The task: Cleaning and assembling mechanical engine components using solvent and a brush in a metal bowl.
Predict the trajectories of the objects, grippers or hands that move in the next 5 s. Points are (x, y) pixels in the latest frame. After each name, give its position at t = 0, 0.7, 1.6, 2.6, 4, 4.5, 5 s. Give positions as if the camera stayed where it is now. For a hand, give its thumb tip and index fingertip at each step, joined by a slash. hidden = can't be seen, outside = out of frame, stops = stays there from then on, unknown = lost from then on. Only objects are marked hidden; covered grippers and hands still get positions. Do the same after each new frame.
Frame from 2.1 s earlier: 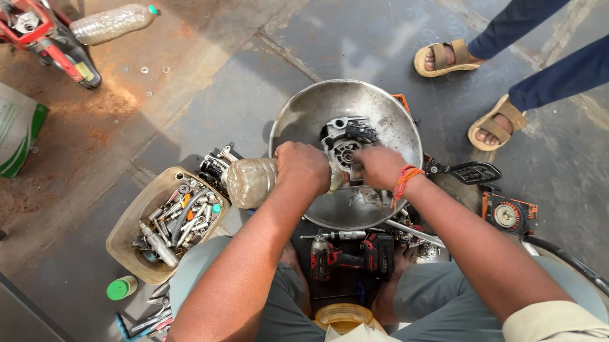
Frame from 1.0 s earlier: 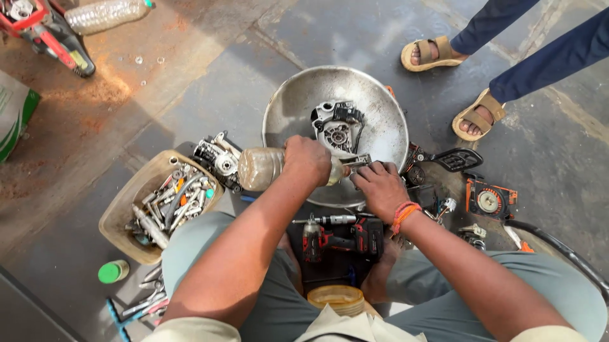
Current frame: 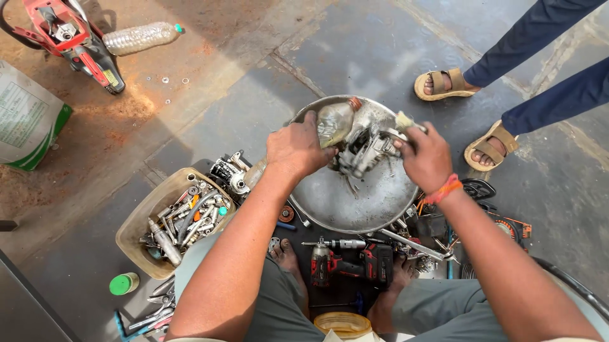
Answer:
clear plastic solvent bottle with orange cap: (300, 145) (273, 145) (296, 191) (350, 123) (331, 113) (335, 111) (337, 110)
small cleaning brush: (407, 127) (300, 175) (367, 170) (378, 144) (360, 152) (349, 164) (350, 167)
left hand: (334, 156)/(310, 118) (302, 158)/(286, 114) (319, 192)/(296, 177) (359, 164)/(336, 114) (348, 134)/(320, 110) (350, 133)/(321, 113) (356, 136)/(326, 114)
right hand: (395, 144)/(401, 134) (306, 195)/(304, 181) (365, 177)/(364, 163) (360, 160)/(367, 132) (351, 159)/(356, 142) (343, 169)/(349, 157) (354, 168)/(353, 159)

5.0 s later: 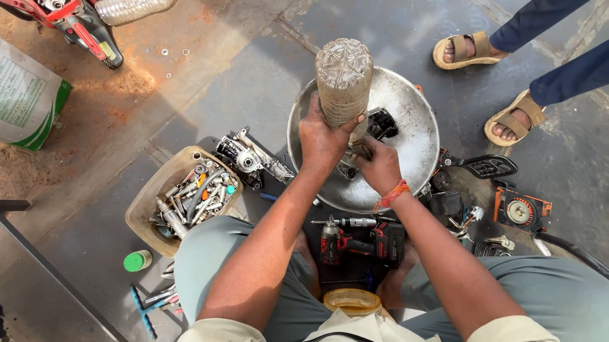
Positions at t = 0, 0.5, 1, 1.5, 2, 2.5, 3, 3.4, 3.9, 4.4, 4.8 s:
clear plastic solvent bottle with orange cap: (344, 90) (350, 92) (362, 99) (362, 95) (357, 89) (350, 87) (351, 88) (354, 89) (370, 105) (362, 102) (359, 100)
small cleaning brush: (360, 150) (359, 157) (364, 159) (359, 157) (351, 152) (340, 162) (355, 150) (349, 154) (377, 153) (389, 134) (365, 146)
left hand: (365, 118)/(333, 95) (367, 123)/(334, 94) (374, 133)/(348, 99) (372, 129)/(345, 92) (368, 125)/(340, 88) (366, 122)/(340, 85) (366, 121)/(335, 83) (369, 124)/(342, 85) (382, 133)/(361, 97) (379, 125)/(357, 102) (378, 121)/(359, 100)
right hand: (364, 151)/(363, 141) (366, 167)/(361, 152) (367, 165)/(365, 155) (352, 162)/(355, 152) (346, 161)/(347, 149) (346, 159)/(344, 148) (347, 153)/(349, 144) (352, 158)/(353, 147) (371, 150)/(373, 150) (384, 138)/(389, 130) (373, 143)/(374, 136)

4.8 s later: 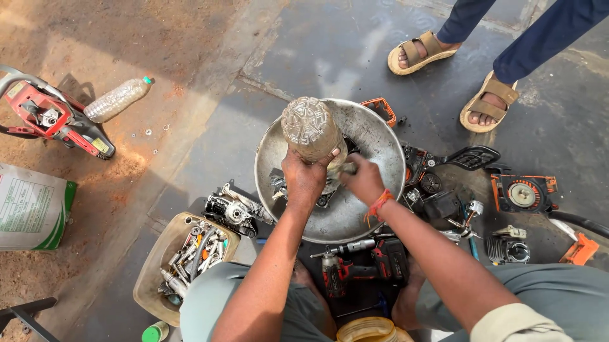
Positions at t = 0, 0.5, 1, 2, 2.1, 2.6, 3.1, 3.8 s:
clear plastic solvent bottle with orange cap: (314, 135) (295, 126) (279, 132) (286, 130) (287, 130) (276, 136) (271, 134) (249, 119)
small cleaning brush: (344, 168) (349, 163) (341, 146) (341, 152) (343, 155) (344, 148) (342, 149) (357, 182)
left hand: (337, 150)/(315, 135) (325, 139)/(306, 128) (307, 137)/(288, 129) (313, 140)/(292, 131) (315, 140)/(293, 132) (302, 139)/(285, 132) (296, 138)/(275, 132) (232, 112)/(252, 111)
right hand: (350, 163)/(349, 157) (350, 164)/(351, 156) (342, 149)/(340, 141) (342, 156)/(341, 147) (345, 156)/(346, 149) (346, 155)/(341, 142) (349, 151)/(346, 141) (384, 166)/(390, 153)

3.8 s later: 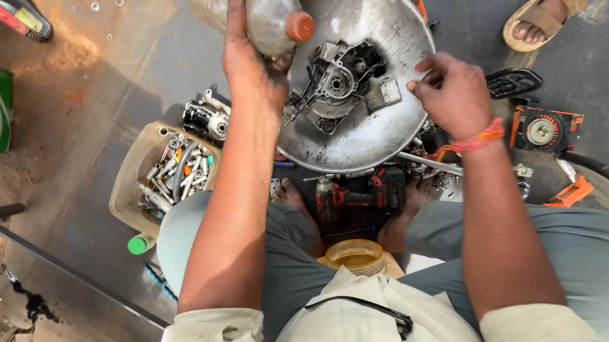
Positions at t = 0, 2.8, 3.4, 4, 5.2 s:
clear plastic solvent bottle with orange cap: (252, 14) (284, 76) (278, 52) (265, 53) (250, 39)
thin metal pin: hidden hidden (329, 88) (332, 82) (342, 85)
left hand: outside/(255, 5) (272, 57)/(292, 56) (272, 37)/(291, 36) (260, 40)/(266, 50) (266, 40)/(236, 52)

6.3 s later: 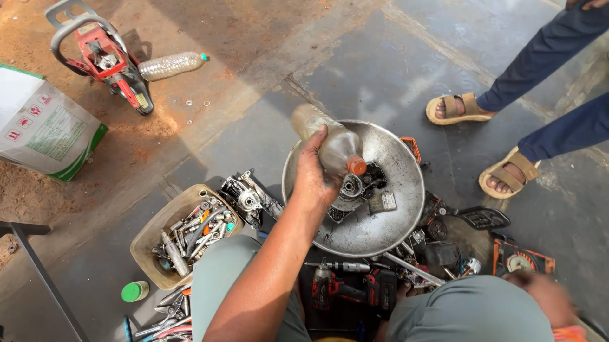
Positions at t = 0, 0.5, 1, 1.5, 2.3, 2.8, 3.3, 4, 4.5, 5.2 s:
clear plastic solvent bottle with orange cap: (325, 139) (304, 123) (303, 122) (313, 124) (310, 118) (321, 119) (324, 124) (335, 125) (338, 125) (368, 137)
small cleaning brush: (383, 202) (383, 202) (385, 198) (366, 176) (355, 177) (364, 182) (372, 170) (370, 174) (377, 176) (383, 196)
left hand: (322, 128)/(331, 135) (324, 132)/(304, 125) (328, 137)/(294, 127) (341, 142)/(312, 128) (338, 139)/(308, 129) (347, 142)/(316, 129) (352, 143)/(323, 129) (361, 148)/(333, 129) (366, 151)/(337, 130) (388, 167)/(365, 140)
right hand: (527, 272)/(532, 271) (523, 259)/(529, 251) (389, 210)/(382, 194) (364, 185)/(368, 173) (364, 180)/(357, 173) (362, 186)/(361, 175) (366, 175)/(366, 165) (365, 179)/(366, 163) (379, 184)/(375, 174) (384, 193)/(394, 190)

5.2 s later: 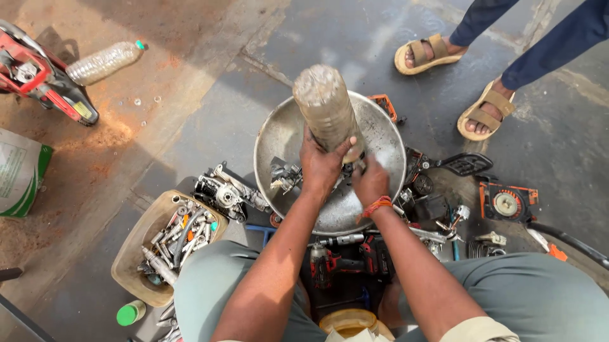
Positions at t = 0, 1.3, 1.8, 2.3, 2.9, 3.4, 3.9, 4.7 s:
clear plastic solvent bottle with orange cap: (328, 112) (320, 117) (303, 116) (291, 118) (291, 122) (285, 124) (277, 118) (251, 117)
small cleaning brush: (358, 167) (362, 163) (354, 141) (346, 140) (351, 129) (345, 138) (340, 138) (325, 138)
left hand: (354, 140)/(326, 116) (350, 139)/(323, 115) (338, 133)/(302, 114) (322, 133)/(289, 120) (320, 135)/(295, 128) (316, 136)/(290, 128) (310, 128)/(282, 121) (287, 128)/(257, 122)
right hand: (359, 164)/(367, 159) (368, 162)/(366, 154) (357, 144)/(357, 130) (353, 142)/(346, 135) (348, 135)/(349, 123) (349, 143)/(344, 132) (339, 141)/(341, 129) (331, 136)/(321, 134)

